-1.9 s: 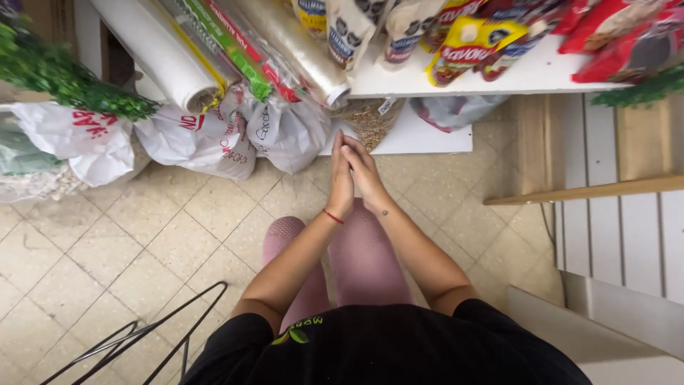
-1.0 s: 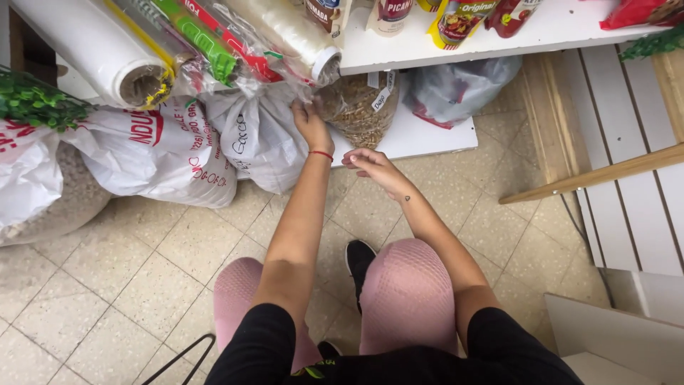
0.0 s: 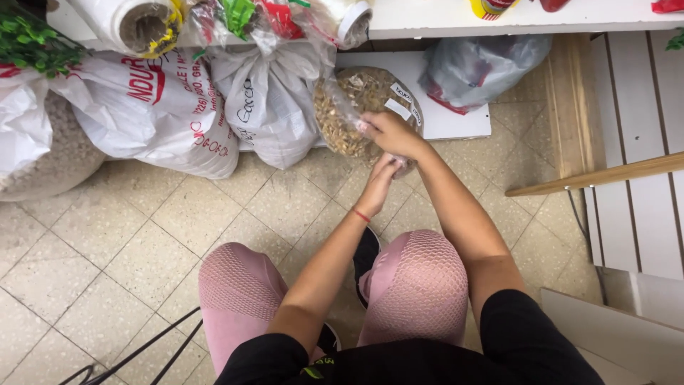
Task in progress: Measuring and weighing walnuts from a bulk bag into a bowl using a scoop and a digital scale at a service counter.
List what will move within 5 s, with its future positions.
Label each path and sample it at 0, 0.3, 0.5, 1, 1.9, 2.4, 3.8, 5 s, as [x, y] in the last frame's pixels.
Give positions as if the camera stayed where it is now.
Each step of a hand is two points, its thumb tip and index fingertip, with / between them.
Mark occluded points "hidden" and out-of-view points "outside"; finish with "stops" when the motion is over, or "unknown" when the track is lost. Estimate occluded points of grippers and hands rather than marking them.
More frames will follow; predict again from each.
clear plastic bag of walnuts: [367, 110] [368, 117] [371, 118] [362, 136] [362, 170] [365, 226] hidden hidden
left hand: [397, 163]/[405, 162] [341, 130]/[356, 144] [358, 128]/[351, 132] [325, 152]/[337, 148] [331, 136]/[333, 135] [287, 244]/[300, 231] unknown
right hand: [366, 132]/[362, 131] [366, 148]/[361, 140] [356, 162]/[349, 152] [440, 104]/[438, 109] [404, 143]/[383, 160] [353, 71]/[378, 108] unknown

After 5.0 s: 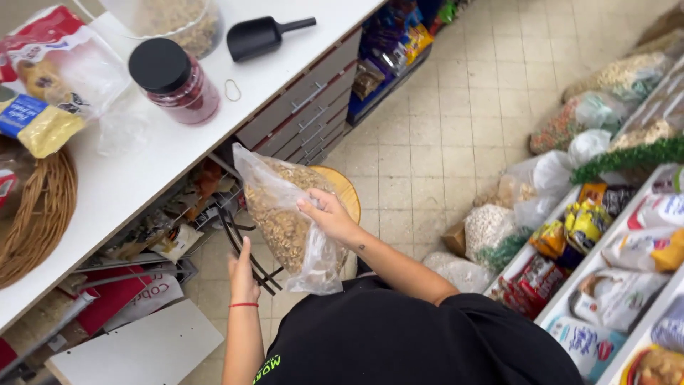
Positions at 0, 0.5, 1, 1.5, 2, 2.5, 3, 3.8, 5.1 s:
clear plastic bag of walnuts: [291, 217] [271, 222] [225, 271] [221, 269] [221, 290] [219, 307] stops
grey drawer with metal handle: [324, 148] [324, 148] [324, 148] [324, 148] [324, 148] [324, 148] [324, 148] [322, 154] [340, 177]
left hand: [246, 237]/[225, 250] [229, 235]/[242, 247] [163, 295]/[179, 303] [202, 290]/[149, 288] [243, 257]/[199, 248] [295, 180]/[259, 188] [305, 186]/[277, 180] [334, 158]/[326, 155] [328, 184]/[331, 190]
right hand: [293, 199]/[295, 204] [237, 227]/[238, 229] [179, 278]/[177, 280] [201, 279]/[192, 277] [290, 238]/[287, 240] [333, 155]/[331, 158] [341, 154]/[338, 155] [329, 161]/[321, 156] [335, 163]/[328, 157]

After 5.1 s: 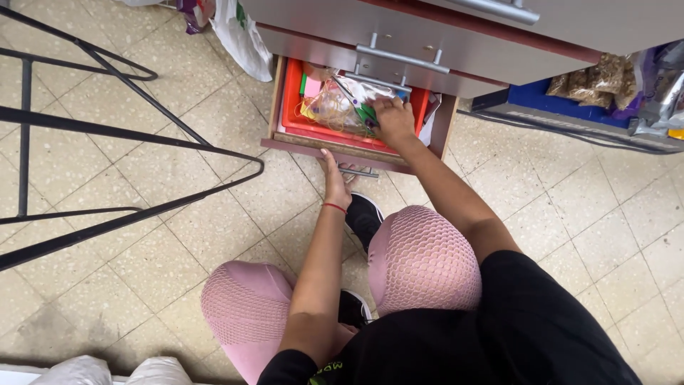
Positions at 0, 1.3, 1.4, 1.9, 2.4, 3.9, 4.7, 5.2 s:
green and purple scissors: [359, 105] [403, 141] [399, 139] [291, 130] hidden hidden hidden hidden
grey drawer with metal handle: [353, 160] [370, 84] [297, 97] stops
left hand: [322, 148]/[319, 157] [312, 86]/[332, 82] [314, 91]/[335, 86] [260, 121]/[284, 87] unknown
right hand: [374, 130]/[377, 108] [423, 162]/[423, 140] [419, 161]/[419, 139] [334, 149]/[314, 139] unknown

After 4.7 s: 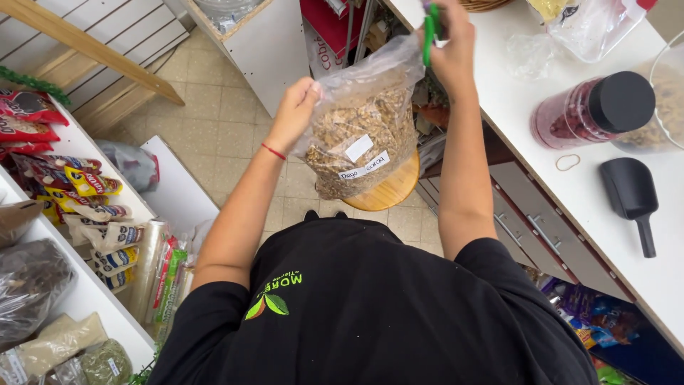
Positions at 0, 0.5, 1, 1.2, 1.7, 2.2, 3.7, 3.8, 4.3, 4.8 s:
clear plastic bag of walnuts: [361, 128] [389, 131] [406, 135] [403, 122] [388, 96] [376, 94] [340, 115] [340, 116] [343, 120] [370, 102]
green and purple scissors: [430, 24] [463, 156] [425, 196] [425, 187] [412, 152] [400, 192] [296, 197] [297, 195] [313, 177] [329, 154]
left hand: [318, 86]/[317, 101] [357, 138]/[360, 146] [416, 158]/[418, 163] [436, 136]/[435, 145] [361, 100]/[362, 109] [346, 155]/[328, 138] [300, 165]/[279, 169] [300, 166]/[278, 171] [304, 162]/[288, 157] [345, 125]/[317, 129]
right hand: [421, 30]/[425, 7] [437, 154]/[455, 146] [423, 166]/[418, 169] [423, 157]/[418, 159] [401, 145]/[402, 147] [389, 199]/[383, 193] [291, 209]/[273, 200] [293, 206]/[273, 198] [309, 182]/[292, 176] [327, 159]/[311, 164]

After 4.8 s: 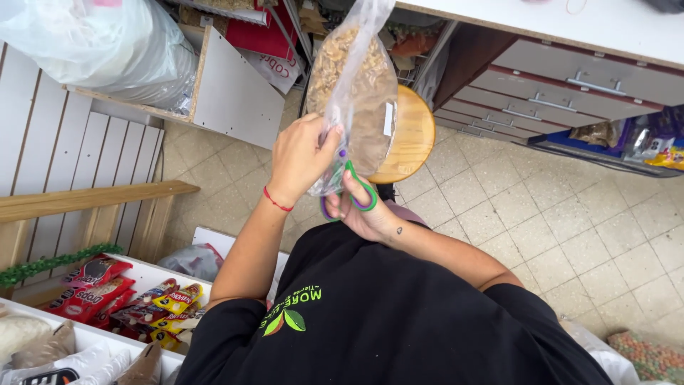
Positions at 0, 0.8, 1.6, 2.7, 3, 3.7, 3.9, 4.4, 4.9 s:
green and purple scissors: [344, 163] [348, 145] [350, 118] [358, 73] [354, 64] [354, 46] [401, 66] outside outside
strip of clear plastic: hidden hidden hidden hidden hidden [275, 32] [298, 8] [437, 63] [439, 17]
left hand: [341, 129]/[320, 150] [355, 118]/[330, 116] [327, 73]/[335, 67] [347, 29]/[348, 37] [345, 34]/[349, 36] [287, 18]/[293, 10] outside outside outside
right hand: [345, 169]/[335, 183] [342, 141]/[338, 151] [347, 109]/[338, 123] [358, 43]/[328, 51] [349, 42]/[334, 66] [357, 60]/[335, 65] [388, 99]/[391, 83] [499, 29]/[508, 1] outside

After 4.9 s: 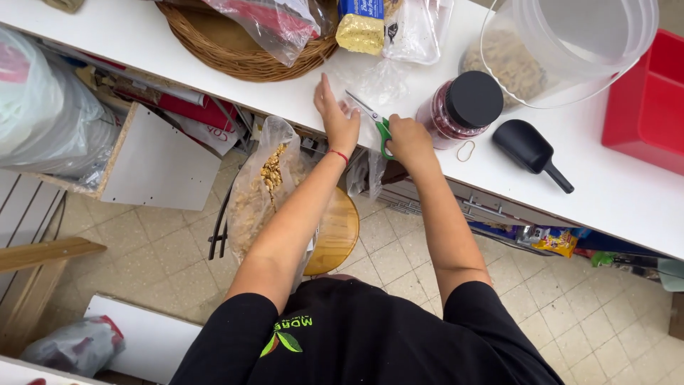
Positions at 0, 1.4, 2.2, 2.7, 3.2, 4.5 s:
red plastic bowl: hidden hidden outside outside outside [447, 330]
strip of clear plastic: [363, 150] [387, 164] stops
left hand: [356, 110]/[326, 73] [492, 329]/[498, 311] outside outside outside [407, 366]/[393, 329]
right hand: [392, 142]/[395, 128] [507, 327]/[508, 324] outside outside outside [485, 305]/[428, 283]

